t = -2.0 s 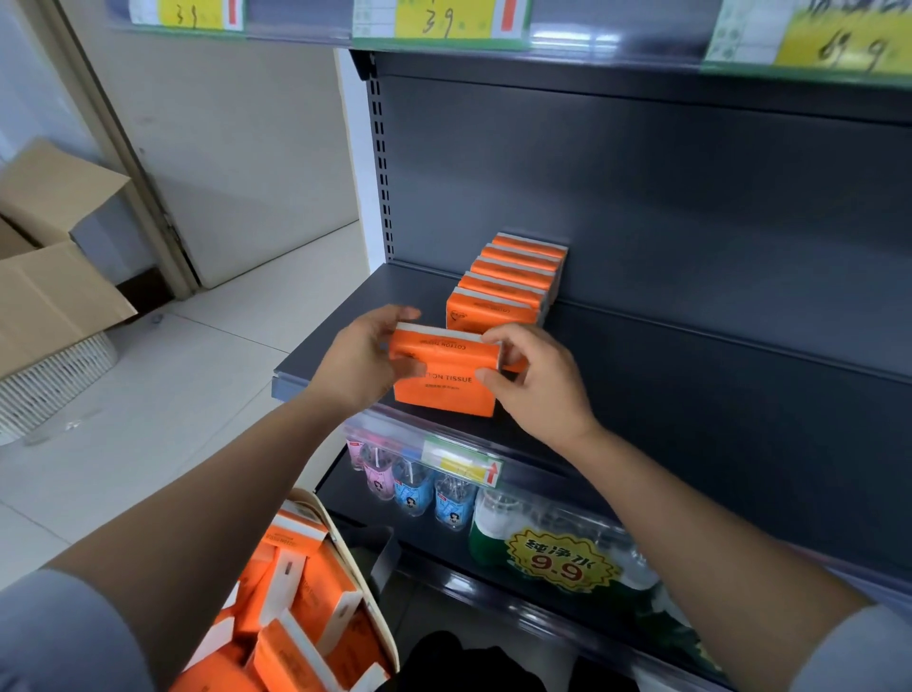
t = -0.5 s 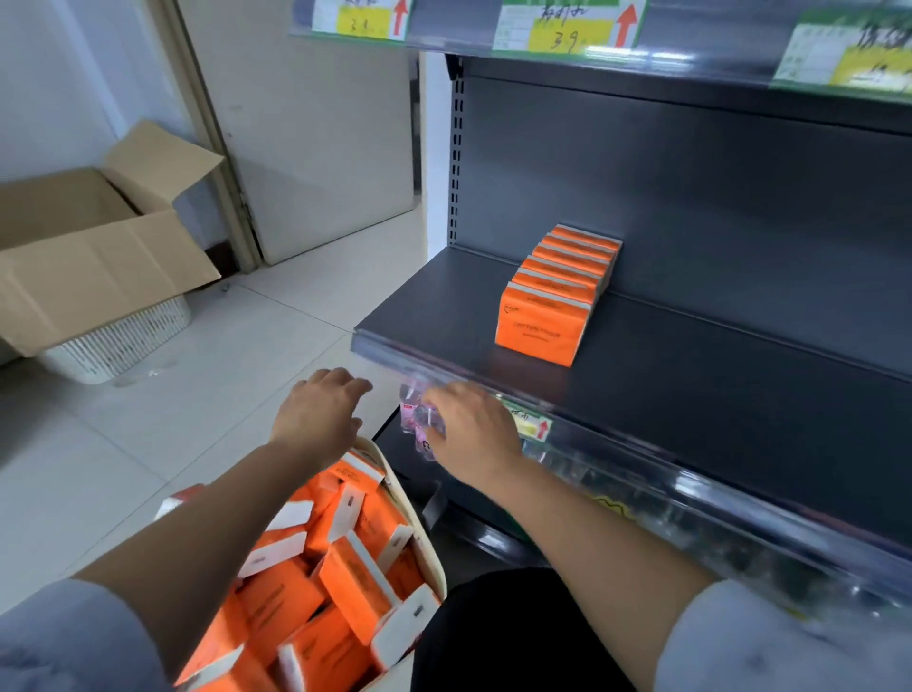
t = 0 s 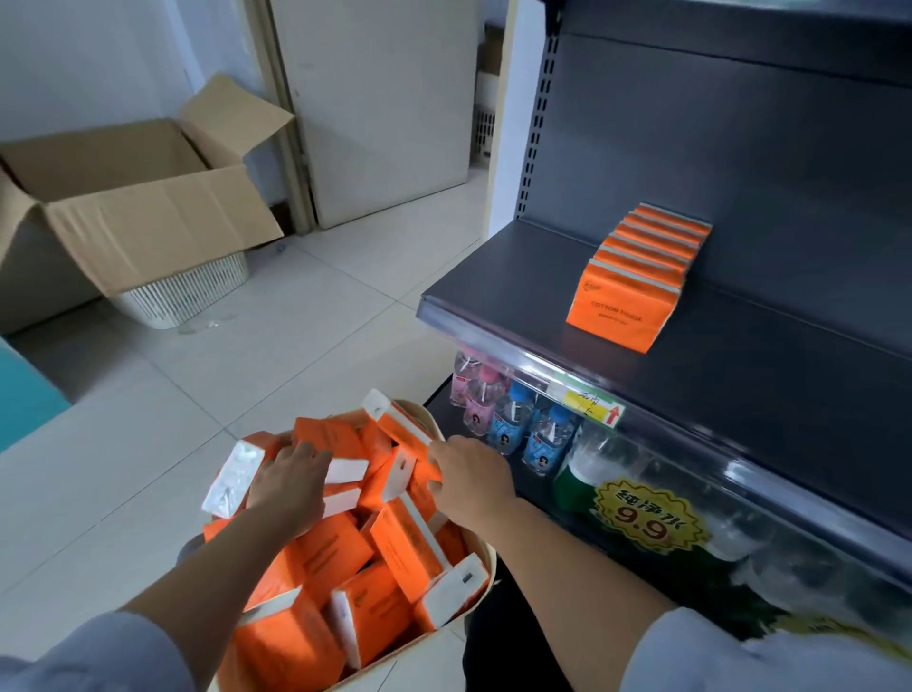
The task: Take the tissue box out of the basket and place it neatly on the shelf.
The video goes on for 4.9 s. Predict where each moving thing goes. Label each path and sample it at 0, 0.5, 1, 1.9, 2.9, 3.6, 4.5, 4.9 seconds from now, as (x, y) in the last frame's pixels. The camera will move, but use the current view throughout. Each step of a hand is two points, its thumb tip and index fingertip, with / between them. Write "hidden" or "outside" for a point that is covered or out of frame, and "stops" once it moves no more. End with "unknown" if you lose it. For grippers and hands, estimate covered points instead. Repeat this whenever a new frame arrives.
orange tissue pack: (333, 448) (335, 447) (348, 461) (422, 434) (548, 329) (611, 326) (619, 295) (616, 302)
orange tissue pack: (409, 545) (409, 545) (409, 545) (414, 548) (465, 421) (524, 393) (610, 327) (598, 335)
left hand: (321, 493)/(333, 449) (345, 463)/(298, 458) (311, 472)/(322, 445) (399, 540)/(410, 492) (452, 415)/(448, 380) (511, 369)/(507, 354) (581, 316)/(578, 285) (568, 324)/(567, 296)
right hand: (425, 471)/(429, 452) (407, 477)/(407, 456) (392, 474)/(398, 446) (436, 428)/(446, 399) (564, 338)/(589, 304) (635, 334)/(661, 307) (652, 334)/(659, 301) (667, 355)/(681, 304)

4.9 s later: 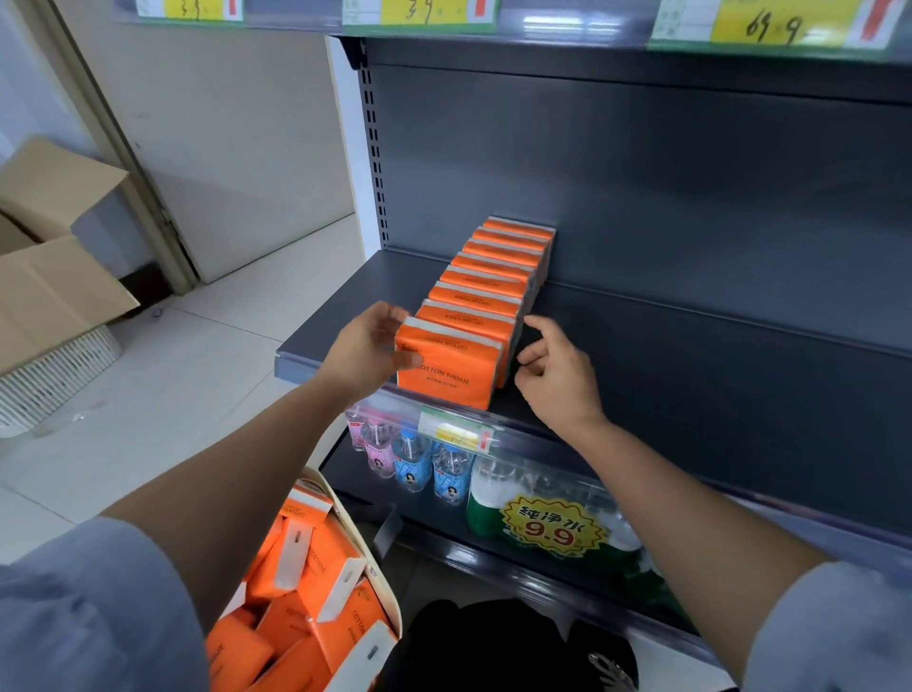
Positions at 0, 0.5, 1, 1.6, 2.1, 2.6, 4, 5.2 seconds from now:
orange tissue pack: (196, 592) (196, 592) (196, 592) (196, 592) (196, 592) (196, 592) (322, 535) (356, 523)
orange tissue pack: (69, 608) (69, 608) (69, 608) (69, 608) (85, 591) (97, 570) (264, 597) (294, 626)
left hand: (417, 360)/(410, 331) (431, 367)/(414, 330) (422, 382)/(403, 338) (276, 524)/(281, 477) (108, 636)/(109, 554) (103, 575)/(64, 569) (259, 526)/(269, 501) (282, 631)/(247, 582)
right hand: (520, 370)/(524, 317) (529, 385)/(534, 336) (515, 399)/(520, 356) (437, 479)/(440, 449) (322, 581)/(321, 555) (274, 616)/(281, 577) (293, 532)/(317, 457) (353, 502)/(363, 468)

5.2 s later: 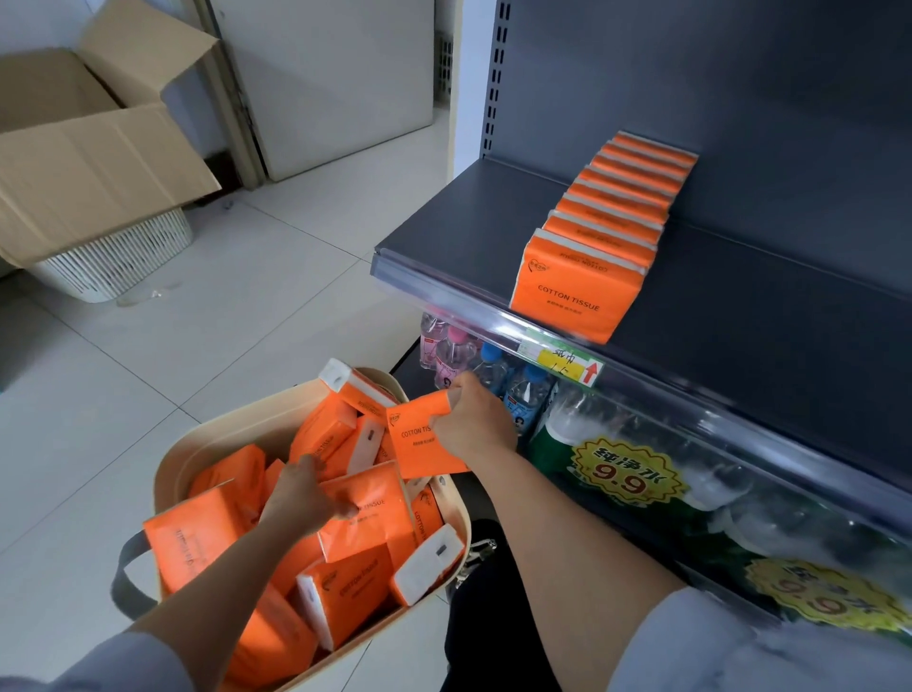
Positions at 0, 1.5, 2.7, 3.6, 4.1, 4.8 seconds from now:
orange tissue pack: (429, 434) (763, 335) (746, 240) (714, 205) (742, 181) (742, 181)
orange tissue pack: (365, 514) (685, 403) (804, 294) (781, 290) (765, 277) (726, 228)
left hand: (356, 515)/(324, 467) (639, 388)/(619, 341) (757, 291)/(760, 245) (736, 291)/(747, 245) (741, 276)/(757, 229) (688, 275)/(673, 200)
right hand: (441, 410)/(452, 380) (823, 339)/(860, 285) (779, 246)/(803, 238) (756, 204)/(789, 183) (775, 302)/(753, 262) (741, 239)/(768, 207)

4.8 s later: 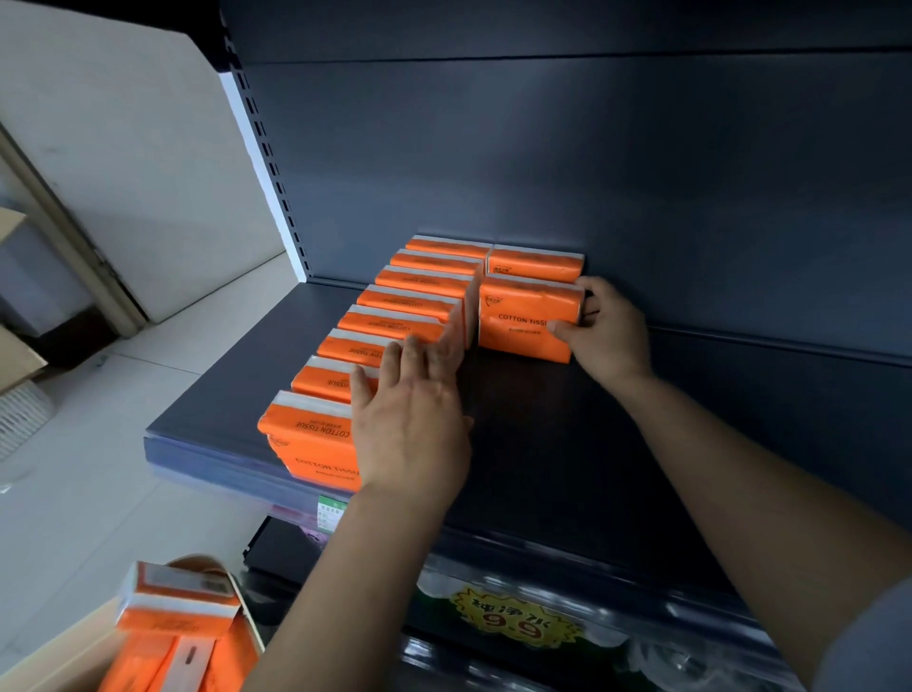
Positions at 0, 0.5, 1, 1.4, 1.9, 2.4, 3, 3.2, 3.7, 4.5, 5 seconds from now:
left hand: (471, 399)/(433, 321) (470, 394)/(434, 317) (477, 407)/(435, 322) (386, 495)/(365, 412) outside outside outside outside outside outside outside
right hand: (549, 325)/(566, 287) (545, 308)/(574, 284) (546, 341)/(573, 320) (495, 461)/(507, 407) (292, 689)/(306, 612) outside outside outside outside outside/(198, 683) outside/(184, 672)

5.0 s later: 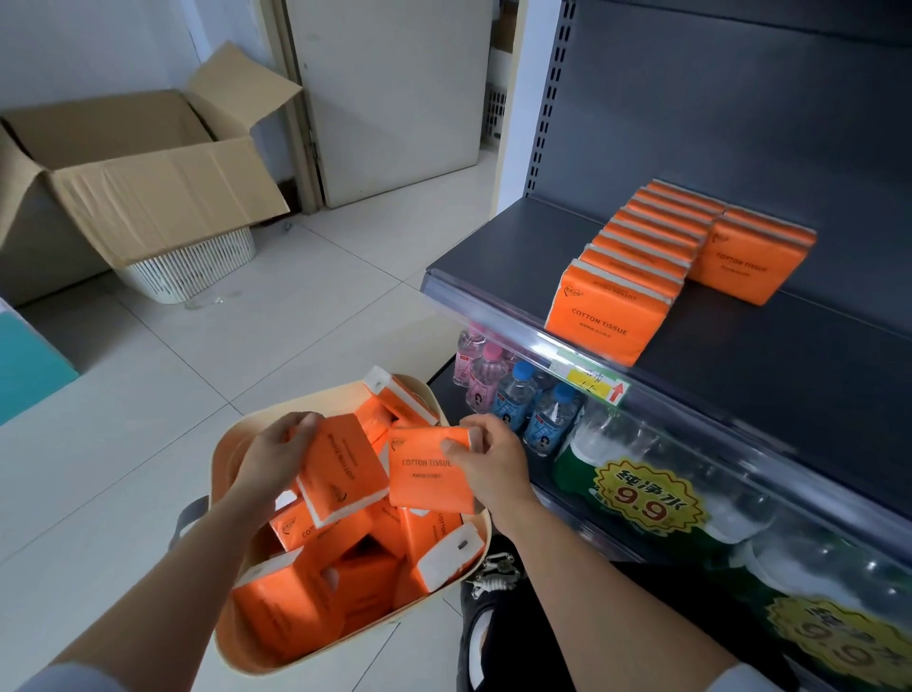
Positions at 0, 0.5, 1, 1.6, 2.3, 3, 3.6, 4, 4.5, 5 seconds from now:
orange tissue pack: (432, 468) (429, 472) (431, 475) (566, 408) (814, 338) (742, 283) (743, 273) (754, 259) stops
orange tissue pack: (339, 468) (353, 493) (361, 515) (452, 399) (758, 389) (771, 359) (770, 357) (772, 357) (753, 311) (735, 286)
left hand: (314, 412)/(319, 415) (352, 455)/(335, 424) (364, 499)/(370, 463) (445, 405)/(426, 361) (730, 374)/(714, 323) (744, 350)/(732, 303) (734, 350)/(729, 293) (738, 344)/(734, 290) (665, 344)/(671, 274) (673, 334)/(680, 266)
right hand: (446, 436)/(459, 421) (439, 440)/(457, 427) (434, 446)/(454, 433) (581, 383)/(600, 353) (857, 324)/(901, 301) (777, 281)/(802, 265) (796, 267)/(823, 260) (799, 378)/(809, 337) (782, 315)/(798, 292) (764, 288)/(783, 263)

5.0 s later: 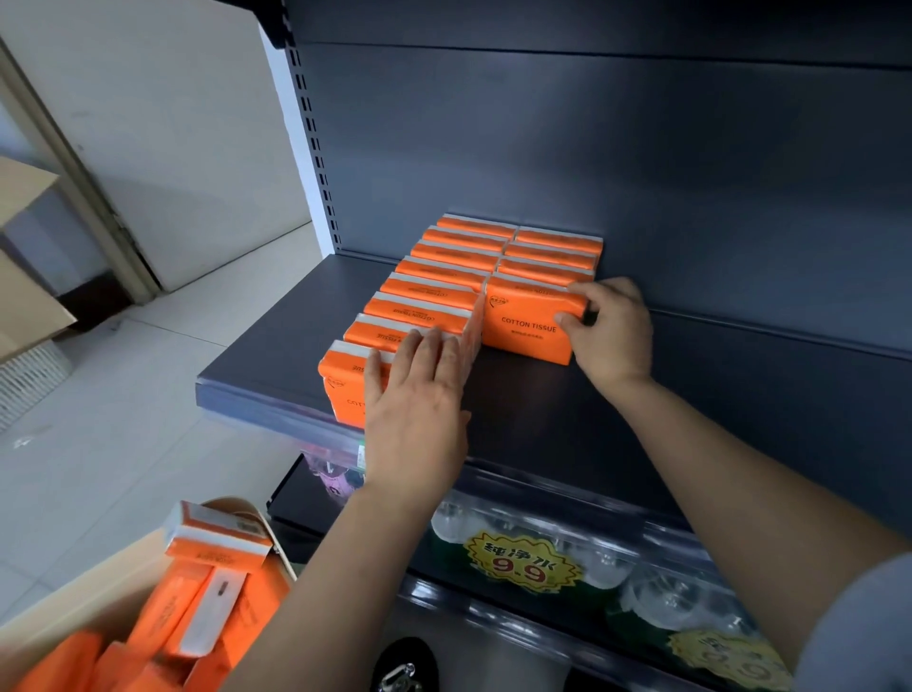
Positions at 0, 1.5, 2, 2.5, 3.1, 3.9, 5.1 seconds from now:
orange tissue pack: outside outside outside outside (185, 632) (159, 691) (567, 416)
orange tissue pack: hidden outside outside outside outside outside (403, 606)
left hand: (466, 400)/(450, 323) outside outside outside outside outside/(99, 636) (388, 523)/(374, 460)
right hand: (559, 314)/(571, 284) (237, 678)/(241, 641) outside/(187, 681) (197, 660)/(223, 600) (197, 683)/(241, 598) (169, 633)/(238, 558) (597, 406)/(632, 343)

